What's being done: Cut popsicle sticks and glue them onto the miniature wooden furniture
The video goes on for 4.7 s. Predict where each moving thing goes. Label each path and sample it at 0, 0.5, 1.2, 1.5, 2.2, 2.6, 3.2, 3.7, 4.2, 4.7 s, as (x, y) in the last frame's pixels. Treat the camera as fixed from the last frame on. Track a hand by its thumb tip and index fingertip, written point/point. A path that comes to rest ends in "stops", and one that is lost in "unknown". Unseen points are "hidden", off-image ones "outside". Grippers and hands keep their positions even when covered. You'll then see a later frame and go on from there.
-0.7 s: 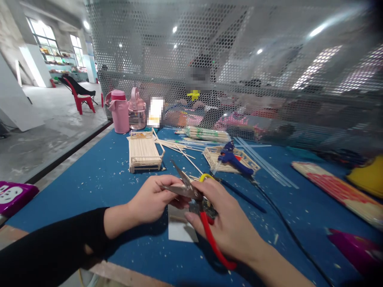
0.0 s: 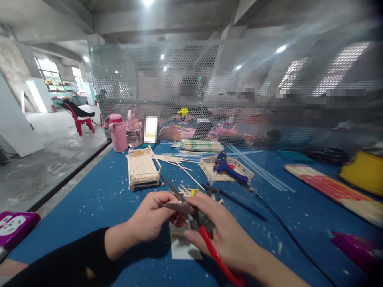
red and yellow handled scissors: (196, 216) (202, 193) (191, 206) (193, 209) (189, 206) (189, 206) (194, 214) (210, 191) stops
small wooden stick: (177, 206) (178, 179) (177, 194) (177, 194) (175, 190) (176, 195) (177, 195) (187, 196) (187, 197) (184, 191)
left hand: (187, 204)/(181, 216) (182, 174)/(176, 189) (181, 188)/(181, 199) (182, 189)/(184, 202) (175, 184)/(176, 199) (179, 188)/(179, 194) (181, 188)/(181, 200) (185, 195)/(187, 198) (188, 198)/(189, 199) (186, 192)/(182, 190)
right hand: (185, 229)/(181, 208) (193, 198)/(185, 179) (173, 218)/(175, 194) (176, 221)/(177, 202) (173, 217)/(174, 201) (170, 227)/(176, 200) (177, 230)/(176, 208) (187, 193)/(192, 186) (190, 194)/(195, 182) (187, 195)/(195, 182)

